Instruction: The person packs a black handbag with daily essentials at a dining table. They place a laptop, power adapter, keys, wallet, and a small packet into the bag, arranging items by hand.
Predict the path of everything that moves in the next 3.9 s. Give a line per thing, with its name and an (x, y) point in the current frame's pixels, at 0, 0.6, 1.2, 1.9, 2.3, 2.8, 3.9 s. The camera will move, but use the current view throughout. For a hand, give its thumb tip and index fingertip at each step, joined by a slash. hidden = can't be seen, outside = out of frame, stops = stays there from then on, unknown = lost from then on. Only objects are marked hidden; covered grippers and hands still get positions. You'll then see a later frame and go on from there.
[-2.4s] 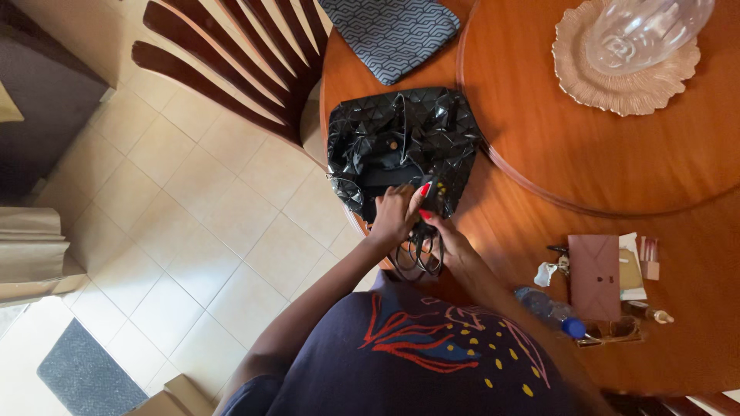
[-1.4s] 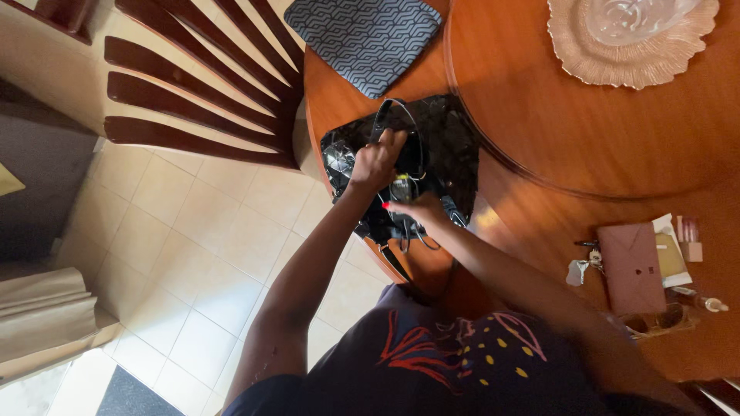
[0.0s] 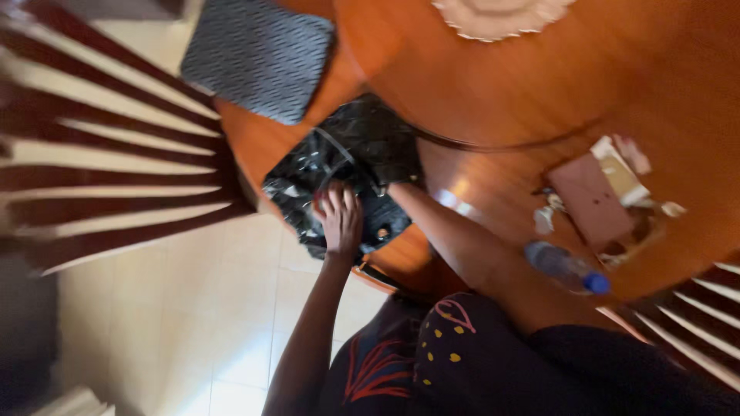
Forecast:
black glossy handbag: (342, 173) (330, 162) (327, 167) (327, 167) (328, 171) (335, 173) (320, 169)
pink wallet: (590, 200) (590, 200) (553, 178) (349, 219) (392, 238) (369, 234) hidden
left hand: (358, 200)/(347, 189) (373, 197)/(365, 194) (480, 216)/(472, 200) (343, 250)/(346, 239) (328, 223)/(319, 215) (332, 219)/(318, 199) (305, 190)/(299, 191)
right hand: (366, 159)/(368, 151) (579, 238)/(601, 202) (562, 192)/(579, 185) (379, 230)/(385, 217) (390, 221)/(381, 225) (364, 218)/(358, 224) (290, 185)/(285, 181)

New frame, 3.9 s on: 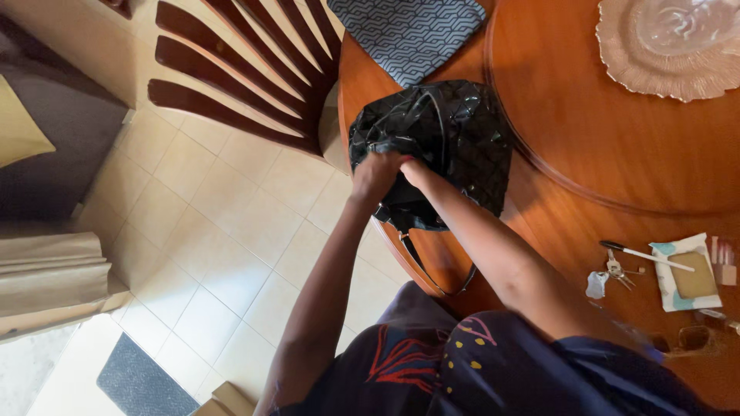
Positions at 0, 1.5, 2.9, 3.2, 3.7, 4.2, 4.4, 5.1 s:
black glossy handbag: (430, 150) (443, 170) (439, 163) stops
tan square compact: (693, 274) (693, 274) (597, 253) (602, 271) (532, 250) hidden hidden hidden
white and teal wipes packet: (686, 273) (686, 273) (686, 273) (686, 273) (692, 258) (614, 248) (544, 266) (513, 257)
left hand: (407, 164)/(400, 161) (425, 178)/(427, 137) (588, 211)/(615, 229) (591, 234)/(619, 234) (524, 234)/(524, 235) (529, 241)/(538, 246) (512, 233)/(529, 234) (482, 216)/(491, 226)
right hand: (387, 152)/(383, 145) (496, 231)/(509, 214) (619, 278)/(620, 261) (682, 265)/(727, 244) (682, 249)/(718, 240) (638, 224)/(650, 222) (579, 227)/(576, 241) (529, 262)/(544, 245)

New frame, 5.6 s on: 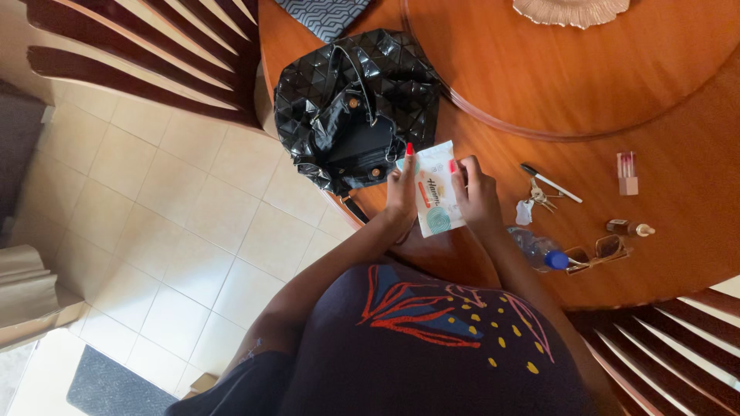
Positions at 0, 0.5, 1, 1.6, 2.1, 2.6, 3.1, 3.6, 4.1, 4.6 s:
black glossy handbag: (356, 110) (356, 110) (356, 109) (355, 105) (346, 98) (340, 119) (332, 131) (332, 129) (335, 133) (340, 132)
white and teal wipes packet: (435, 190) (416, 190) (368, 170) (383, 88) (359, 136) (373, 119) (363, 111) (324, 147) (318, 155) (311, 141)
left hand: (409, 154)/(418, 164) (390, 144)/(394, 144) (323, 142)/(309, 117) (328, 108)/(320, 80) (292, 74)/(303, 65) (264, 83)/(271, 87) (265, 109)/(265, 106) (270, 118)/(268, 113) (272, 122)/(273, 111) (272, 122)/(276, 107)
right hand: (446, 175)/(454, 169) (431, 208)/(427, 201) (383, 170)/(382, 167) (402, 85)/(393, 87) (384, 127)/(380, 129) (390, 116)/(392, 114) (376, 98)/(380, 103) (336, 137)/(339, 135) (312, 159)/(316, 153) (305, 184)/(302, 175)

